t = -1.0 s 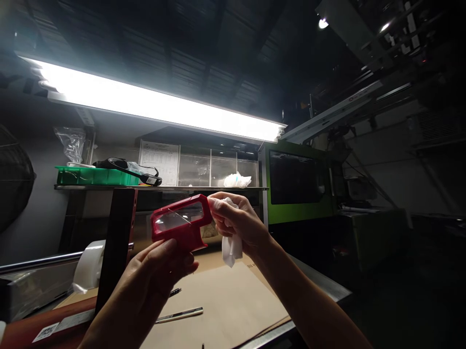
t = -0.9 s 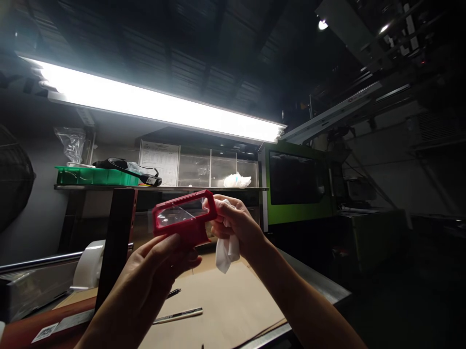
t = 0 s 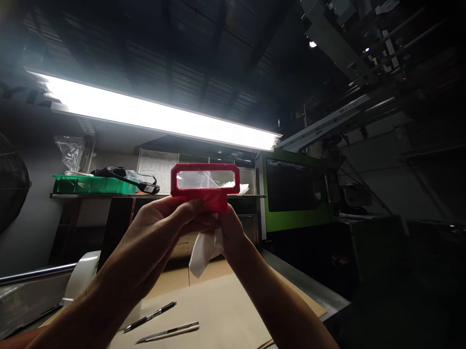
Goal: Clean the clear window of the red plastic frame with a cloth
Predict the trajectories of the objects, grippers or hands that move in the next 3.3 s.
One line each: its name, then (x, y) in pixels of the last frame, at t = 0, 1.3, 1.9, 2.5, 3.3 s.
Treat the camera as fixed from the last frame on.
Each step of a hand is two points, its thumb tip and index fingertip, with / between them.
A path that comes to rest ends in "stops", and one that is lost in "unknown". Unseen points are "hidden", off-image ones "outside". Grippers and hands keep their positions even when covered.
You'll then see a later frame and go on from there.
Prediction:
red plastic frame with clear window: (205, 185) (199, 187) (196, 190) (181, 192) (184, 190)
white cloth: (205, 249) (200, 248) (204, 245) (222, 245) (223, 250)
left hand: (213, 199)/(215, 195) (204, 198)/(208, 192) (198, 203)/(200, 188) (188, 205)/(193, 195) (187, 203)/(194, 191)
right hand: (207, 202)/(213, 213) (197, 202)/(205, 214) (187, 207)/(203, 217) (208, 202)/(206, 211) (198, 211)/(205, 211)

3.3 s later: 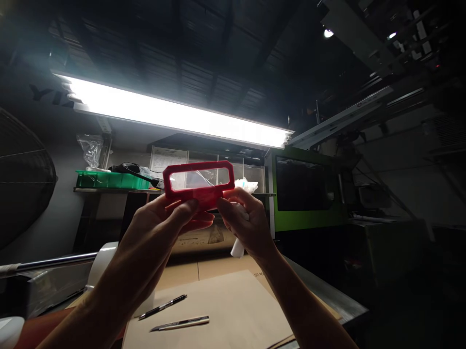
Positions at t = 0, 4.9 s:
white cloth: (238, 246) outside
right hand: (213, 206)/(219, 207) outside

